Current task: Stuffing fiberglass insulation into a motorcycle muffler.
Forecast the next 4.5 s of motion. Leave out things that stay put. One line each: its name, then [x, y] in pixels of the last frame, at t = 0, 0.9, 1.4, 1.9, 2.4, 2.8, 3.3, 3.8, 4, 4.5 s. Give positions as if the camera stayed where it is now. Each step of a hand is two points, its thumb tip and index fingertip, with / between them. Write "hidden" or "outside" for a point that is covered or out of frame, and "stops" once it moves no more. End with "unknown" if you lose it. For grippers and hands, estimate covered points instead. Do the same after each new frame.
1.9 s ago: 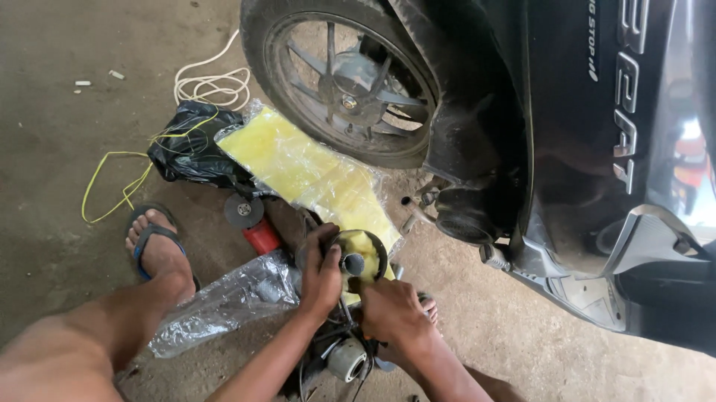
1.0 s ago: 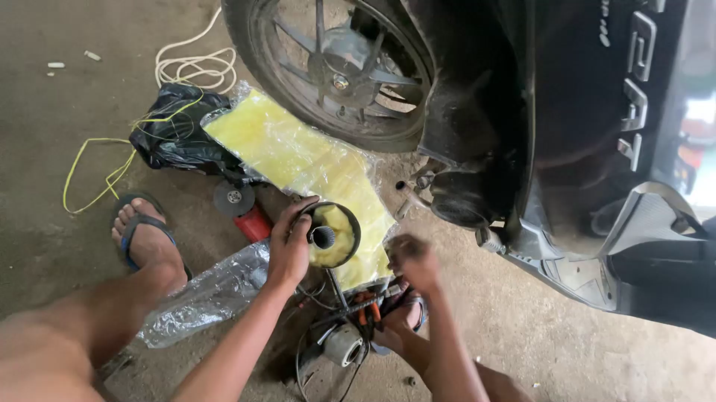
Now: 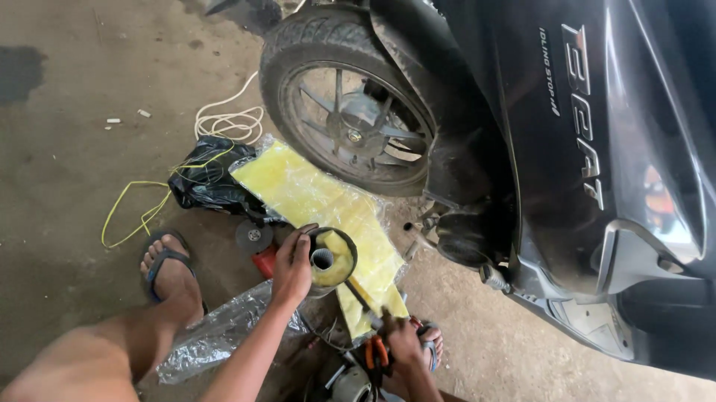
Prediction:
cylindrical metal muffler: [326, 258] [339, 263] [340, 260] [339, 259] [337, 262] [339, 263] [354, 274] [343, 280] [334, 287] [327, 285]
metal T-handle socket wrench: [371, 316] [467, 325] [385, 286] [399, 296] [430, 293] [414, 266] [391, 252] [393, 259] [385, 276] [363, 275]
yellow fiberglass wad: [336, 258] [350, 261] [342, 252] [338, 250] [341, 255] [338, 250] hidden hidden hidden hidden
left hand: [307, 239]/[316, 227] [342, 255]/[335, 236] [345, 254]/[339, 238] [339, 254]/[332, 232] [338, 254]/[329, 234] [337, 254]/[329, 234] [354, 264]/[349, 245] [346, 272]/[339, 255] [335, 274]/[328, 254] [328, 271]/[320, 259]
right hand: [387, 310]/[370, 323] [497, 342]/[508, 343] [393, 298]/[397, 297] [421, 328]/[419, 310] [479, 336]/[484, 308] [431, 281]/[440, 282] [390, 265]/[408, 272] [390, 275]/[403, 276] [389, 287]/[401, 289] [359, 290]/[377, 289]

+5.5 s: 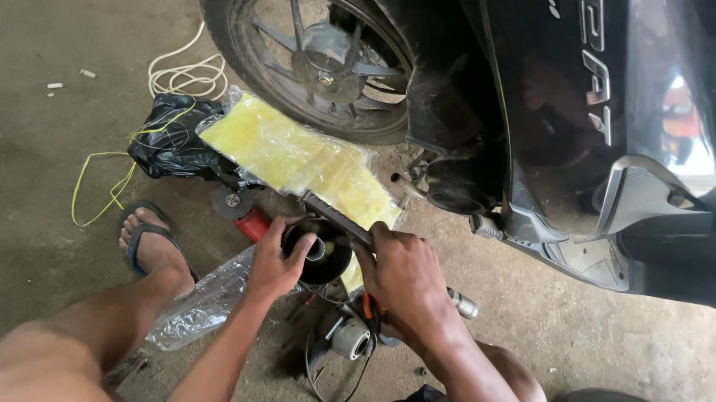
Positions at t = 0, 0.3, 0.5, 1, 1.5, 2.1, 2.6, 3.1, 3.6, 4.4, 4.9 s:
metal T-handle socket wrench: [360, 237] [345, 233] [344, 244] [353, 225] [354, 228] [359, 247] [364, 254] [367, 242] [353, 229] [372, 266] [344, 276]
left hand: [311, 240]/[303, 225] [317, 237]/[303, 227] [315, 235]/[305, 226] [324, 230]/[311, 220] [316, 235]/[306, 221] [326, 246]/[314, 230] [321, 241]/[314, 234] [316, 241]/[307, 225] [325, 264]/[306, 228] [333, 287]/[312, 242] [335, 288]/[314, 241]
right hand: [357, 242]/[378, 255] [344, 246]/[362, 247] [344, 258]/[361, 253] [350, 239]/[369, 236] [354, 233]/[375, 244] [355, 253]/[376, 262] [366, 261]/[382, 270] [361, 247]/[381, 259] [348, 241]/[366, 244] [371, 269]/[385, 277] [347, 280]/[360, 277]

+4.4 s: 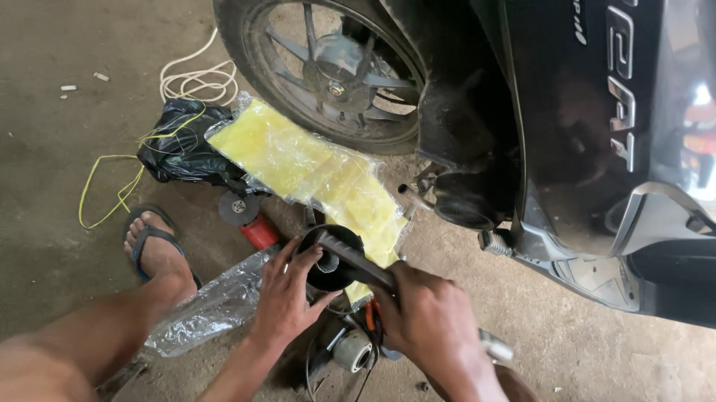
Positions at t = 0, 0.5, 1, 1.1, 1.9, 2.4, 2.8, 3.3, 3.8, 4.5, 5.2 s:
cylindrical metal muffler: [330, 258] [334, 257] [339, 263] [338, 262] [335, 256] [336, 257] [333, 251] [326, 233] [303, 226] [303, 239] [295, 243]
metal T-handle socket wrench: [378, 276] [352, 286] [374, 268] [380, 272] [395, 252] [404, 259] [393, 244] [506, 274] [414, 275] [343, 314] [344, 279]
left hand: [337, 294]/[318, 249] [340, 295]/[320, 248] [342, 297]/[325, 256] [343, 297]/[326, 257] [342, 289]/[324, 248] [341, 291]/[324, 247] [335, 288]/[324, 239] [329, 271]/[315, 222] [310, 257]/[290, 208] [321, 261]/[278, 218] [315, 266]/[275, 222]
right hand: [377, 279]/[391, 288] [353, 289]/[366, 287] [370, 275]/[387, 281] [377, 278]/[392, 285] [383, 260]/[401, 269] [389, 261]/[406, 270] [376, 250]/[392, 256] [488, 293]/[492, 281] [428, 304]/[416, 304] [348, 324]/[344, 326] [355, 229]/[393, 208]

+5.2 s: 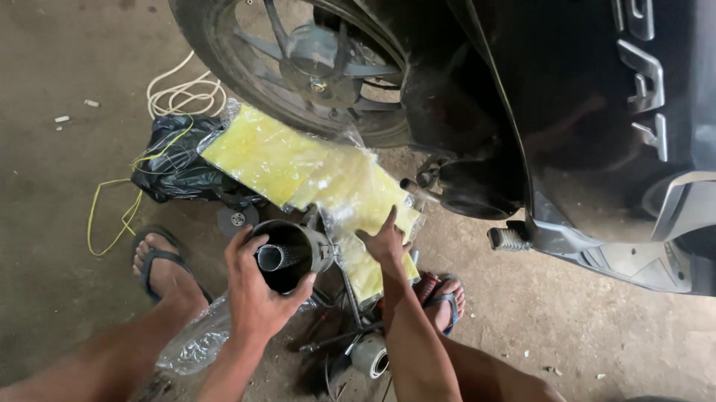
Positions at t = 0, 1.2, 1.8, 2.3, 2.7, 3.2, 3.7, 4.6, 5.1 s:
cylindrical metal muffler: [288, 255] [289, 246] [311, 238] [307, 245] [320, 241] [329, 276] [338, 286] stops
yellow fiberglass sheet: [352, 195] [343, 187] [360, 184] [343, 185] [359, 204] [382, 227] [365, 215] [347, 240] [367, 239]
clear plastic insulation wrapper: hidden [343, 187] [360, 185] [343, 186] [359, 203] [382, 226] [364, 215] [345, 240] [363, 239]
empty clear plastic bag: [352, 190] [317, 330] stops
left hand: [311, 276]/[263, 235] [315, 282]/[269, 240] [327, 283]/[281, 237] [311, 254]/[275, 224] [319, 228]/[303, 187] [362, 242]/[349, 212] [343, 236]/[331, 244] [324, 255]/[320, 260] [322, 239]/[321, 253]
right hand: [360, 230]/[397, 205] [314, 197]/[312, 179] [314, 210]/[308, 189] [386, 204]/[387, 203] [389, 194]/[388, 198] [400, 186]/[409, 197] [403, 194]/[401, 187] [389, 226]/[385, 213] [415, 244]/[409, 237]

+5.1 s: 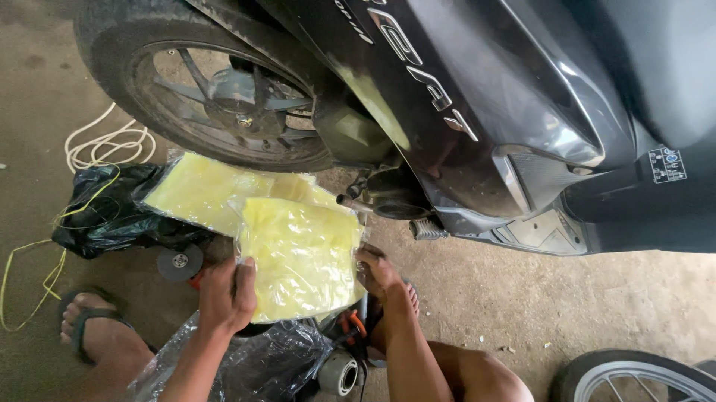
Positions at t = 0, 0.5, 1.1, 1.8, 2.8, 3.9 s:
yellow fiberglass sheet: [300, 259] [357, 256] [389, 273] [358, 252] [377, 244] [316, 245]
clear plastic insulation wrapper: [298, 259] [258, 239] [240, 175] [208, 192] stops
left hand: [248, 266]/[251, 280] [209, 246]/[223, 242] [217, 240]/[174, 219] [261, 246]/[246, 214] [269, 251]/[265, 219] [270, 251]/[256, 219]
right hand: [355, 255]/[350, 250] [410, 262]/[413, 261] [393, 267]/[397, 258] [404, 244]/[405, 239] [425, 226]/[424, 216] [360, 241]/[369, 227]

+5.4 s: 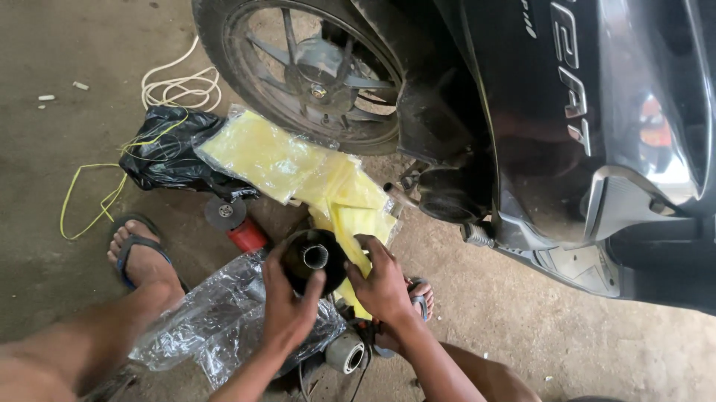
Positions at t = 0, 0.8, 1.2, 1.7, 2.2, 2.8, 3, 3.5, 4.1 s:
cylindrical metal muffler: [313, 261] [313, 274] [324, 273] [317, 274] [306, 270] [310, 267] [311, 270] [314, 266] [320, 266]
yellow fiberglass sheet: [354, 240] [355, 252] [363, 228] [329, 231] [325, 245] [329, 255] [337, 259] [326, 256] [322, 254]
left hand: [323, 276]/[290, 239] [319, 285]/[282, 267] [333, 289]/[298, 261] [332, 289]/[298, 256] [338, 289]/[302, 255] [333, 289]/[306, 260] [330, 281]/[306, 255] [324, 278]/[294, 252] [329, 277]/[300, 253]
right hand: [350, 267]/[358, 239] [352, 281]/[357, 256] [385, 259]/[376, 242] [354, 262]/[352, 244] [347, 281]/[339, 254] [343, 275]/[362, 287] [354, 280]/[357, 242] [359, 280]/[349, 255] [361, 286]/[341, 247]

